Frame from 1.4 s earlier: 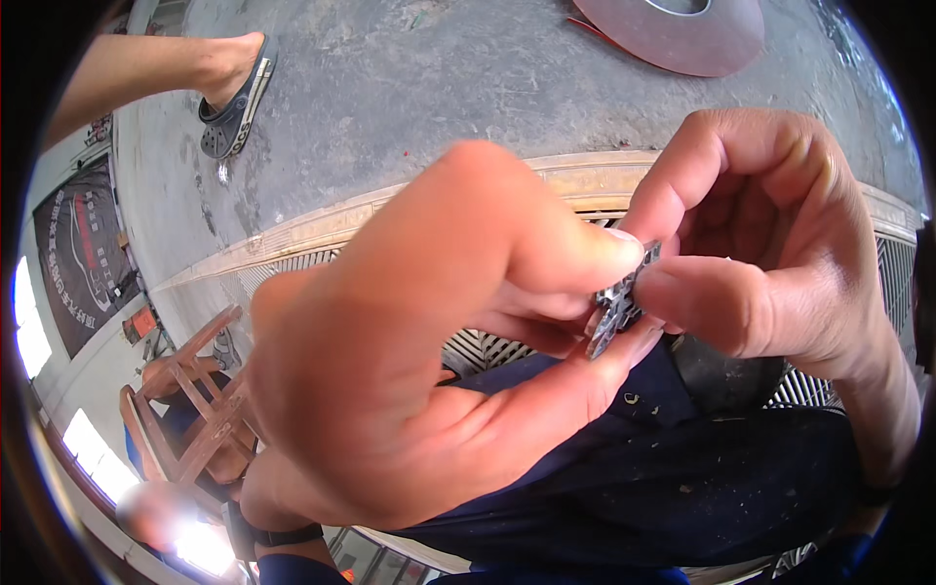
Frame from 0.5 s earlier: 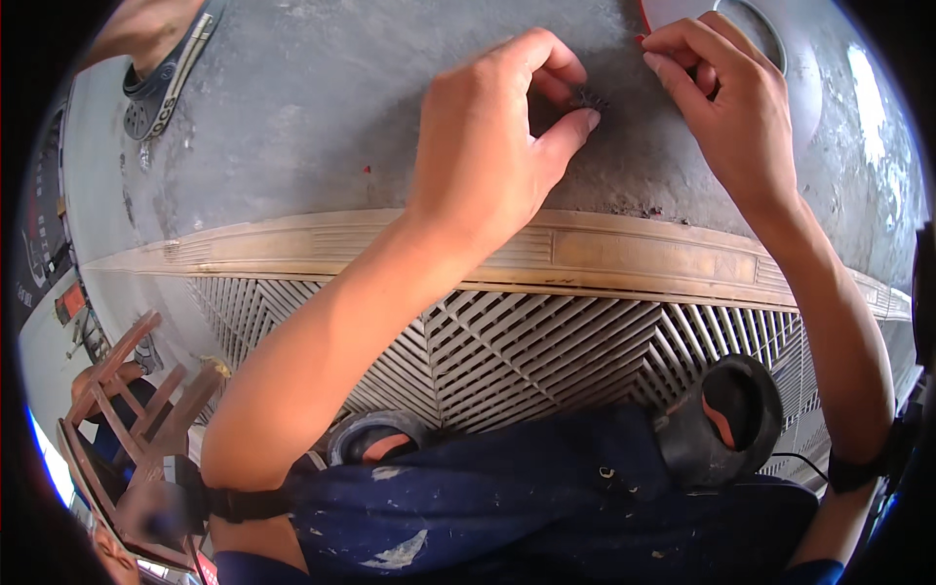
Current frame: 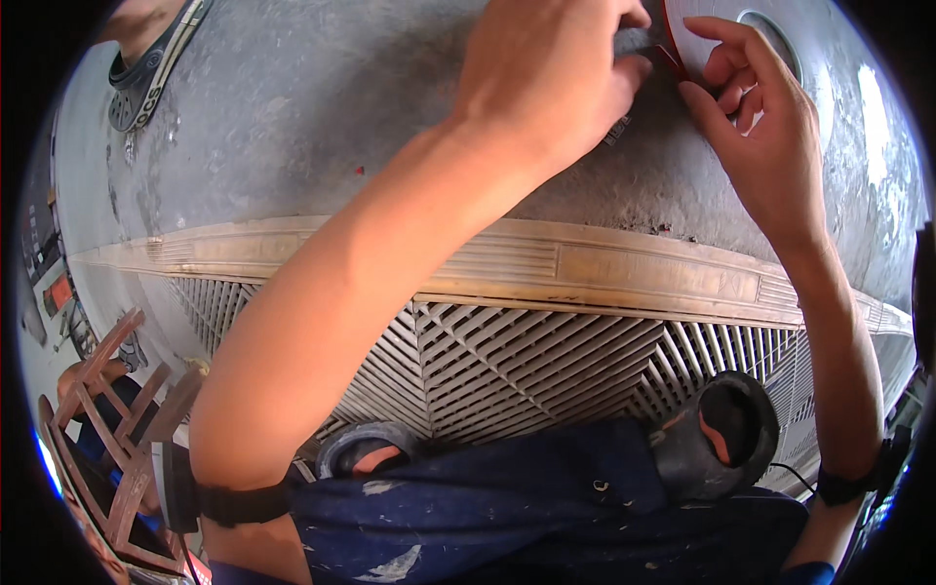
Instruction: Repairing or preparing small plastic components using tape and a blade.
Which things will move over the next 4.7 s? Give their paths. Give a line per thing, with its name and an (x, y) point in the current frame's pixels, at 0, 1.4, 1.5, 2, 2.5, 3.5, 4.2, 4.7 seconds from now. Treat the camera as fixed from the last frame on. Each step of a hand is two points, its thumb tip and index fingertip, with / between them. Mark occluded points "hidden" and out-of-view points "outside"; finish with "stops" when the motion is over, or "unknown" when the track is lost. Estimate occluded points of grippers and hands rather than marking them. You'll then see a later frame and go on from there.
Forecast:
small chrome plastic emblem: (619, 129) (619, 129) (619, 129) (619, 129) (619, 129) (619, 129) (627, 152) (628, 150)
red-backed tape strip from a roll: (671, 61) (641, 125) (648, 119) (674, 139) (671, 142) (624, 135) (614, 136) (613, 132)
left hand: (636, 56)/(633, 21) (592, 146)/(604, 82) (607, 151)/(622, 92) (651, 170)/(626, 125) (593, 157)/(606, 103) (618, 154)/(607, 113) (629, 162)/(608, 120) (612, 151)/(601, 115)
right hand: (686, 80)/(684, 39) (664, 136)/(679, 136) (676, 140)/(687, 134) (698, 152)/(695, 144) (695, 155)/(700, 147) (643, 135)/(655, 137) (634, 127)/(650, 127) (637, 123)/(659, 127)

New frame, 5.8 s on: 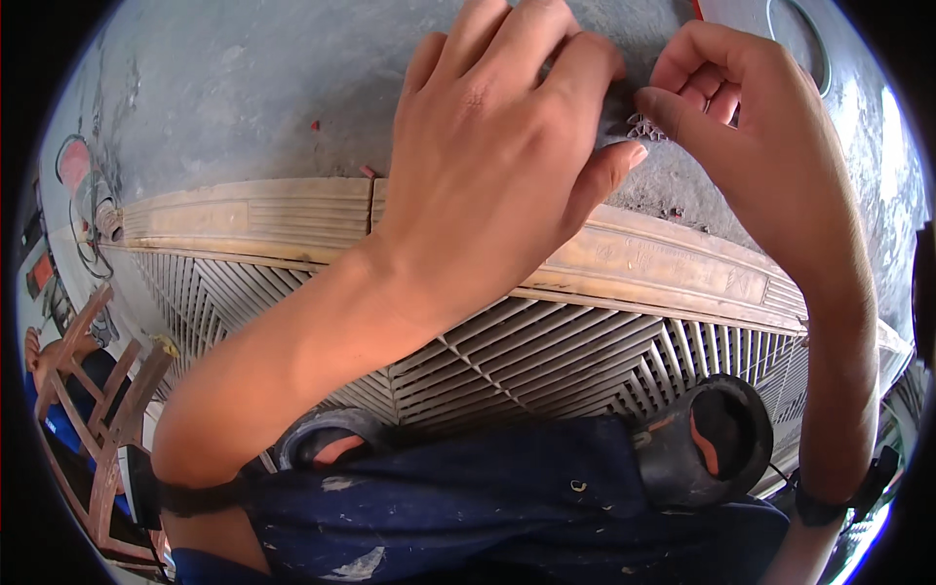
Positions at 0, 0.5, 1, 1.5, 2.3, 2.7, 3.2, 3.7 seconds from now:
small chrome plastic emblem: (643, 126) (664, 120) (651, 119) (637, 119) stops
red-backed tape strip from a roll: hidden (677, 116) (699, 112) (687, 98) (690, 73) (694, 75) (694, 76) (687, 95)
left hand: (600, 150)/(621, 105) (643, 133)/(662, 92) (635, 110)/(676, 72) (648, 81)/(657, 54) (681, 65)/(655, 24) (683, 72)/(649, 30) (674, 79)/(660, 35) (715, 142)/(693, 115)
right hand: (649, 99)/(670, 95) (692, 139)/(695, 107) (703, 145)/(726, 62) (708, 116)/(721, 105) (711, 139)/(714, 114) (710, 138)/(713, 110) (710, 131)/(713, 98) (704, 120)/(706, 83)

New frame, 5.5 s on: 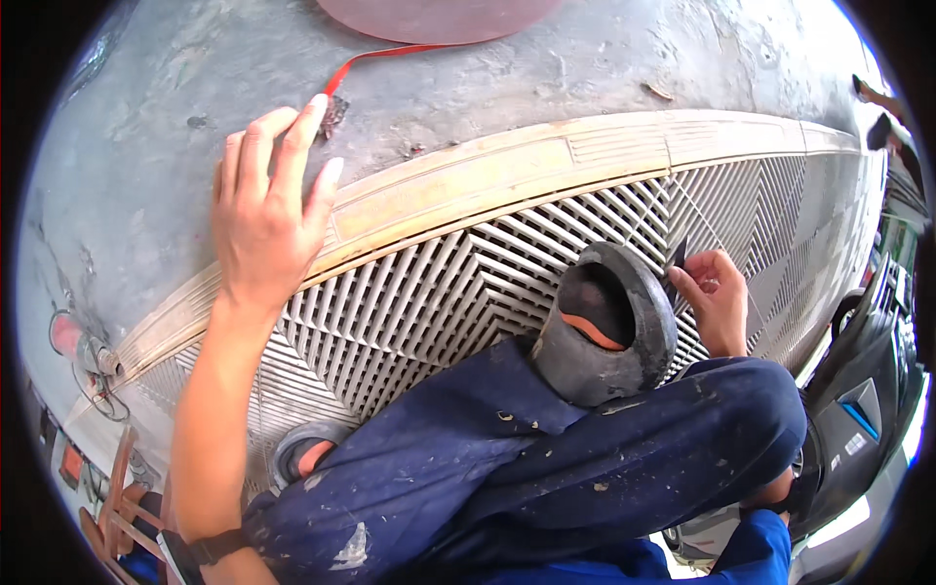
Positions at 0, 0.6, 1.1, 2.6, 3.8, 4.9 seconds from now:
small chrome plastic emblem: (332, 117) (332, 117) (320, 109) (345, 108) (347, 125) (318, 101)
red-backed tape strip from a roll: (339, 76) (351, 79) (348, 85) (371, 82) (370, 90) (361, 88)
black utility blade: (679, 260) (660, 159) (457, 74) (394, 106) (477, 112) (440, 98)
left hand: (321, 164)/(323, 99) (343, 157)/(338, 100) (335, 97)/(323, 82) (358, 143)/(358, 116) (361, 123)/(354, 96) (347, 103)/(322, 72)
right hand: (672, 273)/(688, 269) (676, 186)/(680, 181) (476, 97)/(463, 59) (422, 112)/(403, 94) (479, 144)/(490, 107) (391, 92)/(389, 74)

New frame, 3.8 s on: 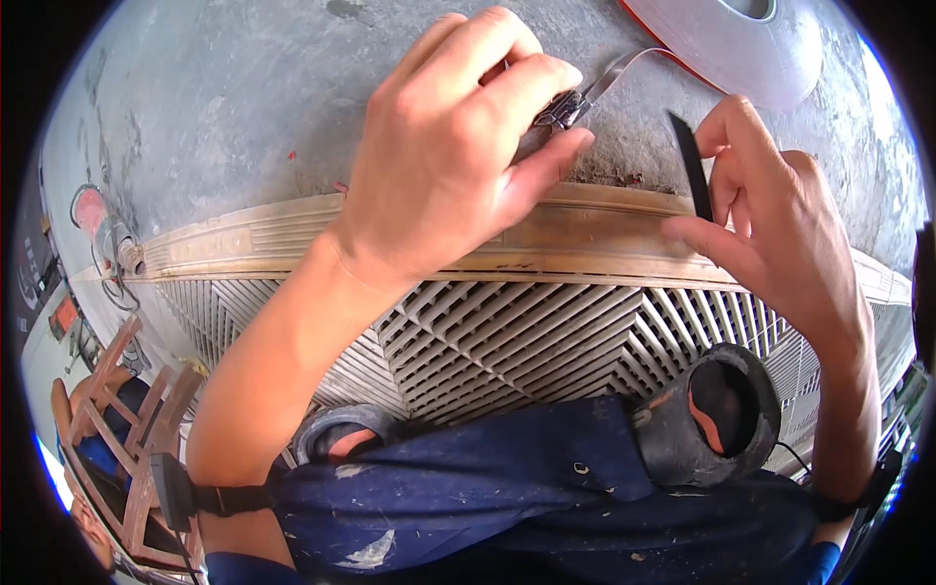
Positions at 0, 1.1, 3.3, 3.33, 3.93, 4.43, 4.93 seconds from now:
small chrome plastic emblem: (562, 111) (557, 67) hidden hidden (527, 79) stops
red-backed tape strip from a roll: (603, 83) (613, 82) (644, 98) (641, 100) (631, 83) (608, 100) (609, 95)
black utility blade: (692, 167) (680, 140) stops
left hand: (570, 114)/(585, 81) (583, 88)/(577, 35) (606, 101)/(584, 117) (604, 100)/(581, 124) (540, 107)/(535, 39) (547, 116)/(562, 53) (583, 135)/(571, 88)
right hand: (678, 200)/(708, 170) (646, 108)/(649, 85) (676, 108)/(659, 75) (682, 109)/(662, 74) (679, 105)/(676, 88) (650, 111)/(660, 100) (643, 106)/(651, 98)

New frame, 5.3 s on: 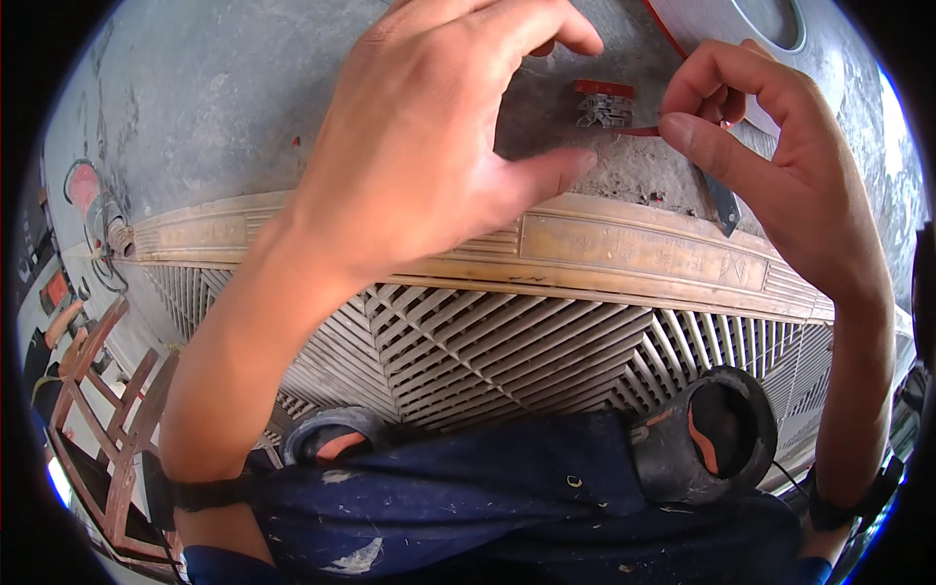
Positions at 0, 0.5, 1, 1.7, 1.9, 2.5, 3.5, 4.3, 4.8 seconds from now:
red-backed tape strip from a roll: (641, 132) (627, 123) (623, 118) (704, 112) (706, 110) (702, 111) (616, 111) (690, 110) (697, 111)
left hand: (585, 127)/(588, 51) (606, 127)/(599, 86) (604, 134)/(593, 94) (607, 127)/(596, 90) stops
right hand: (662, 134)/(673, 124) (641, 119)/(664, 115) (639, 105)/(666, 108) (636, 106)/(665, 115) (632, 105)/(664, 119) (627, 110)/(661, 122) (627, 104)/(654, 113) (616, 113)/(658, 120) (625, 113)/(663, 120)

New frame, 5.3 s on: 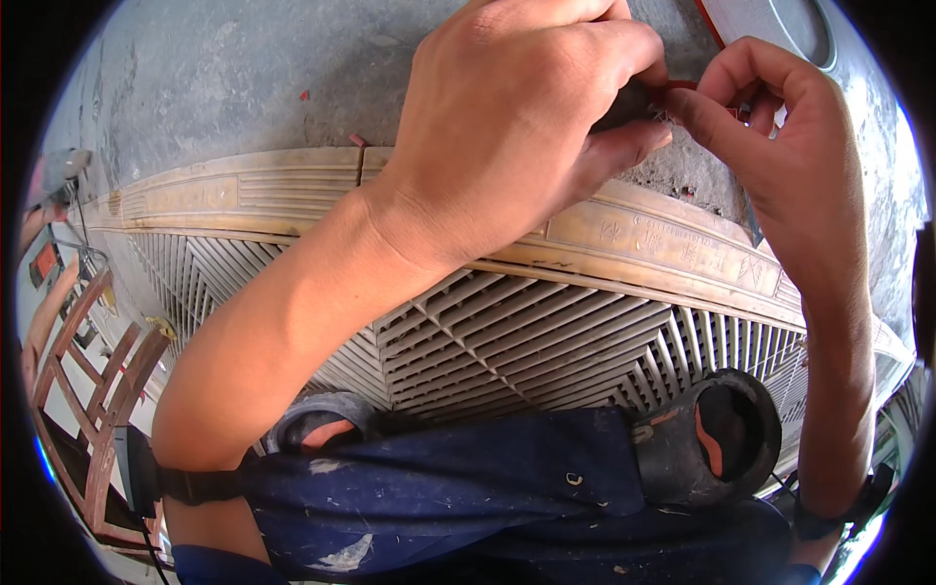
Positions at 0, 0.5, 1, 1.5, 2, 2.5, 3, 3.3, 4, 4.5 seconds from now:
small chrome plastic emblem: (661, 105) (661, 104) (664, 103) (656, 87) (670, 86) (684, 95) (683, 101) (687, 84) (676, 67) (683, 78)
red-backed tape strip from a roll: (737, 113) (735, 113) (736, 113) (719, 104) (675, 87) (683, 90) (697, 106) (705, 88) (687, 87) (694, 85)
right hand: (669, 103)/(709, 120) (671, 104)/(707, 120) (664, 97)/(707, 120) (657, 94)/(695, 104) (691, 91)/(697, 87) (696, 100)/(704, 102) (709, 132)/(714, 103) (706, 122)/(708, 82) (701, 121)/(703, 102) (706, 104)/(716, 111)

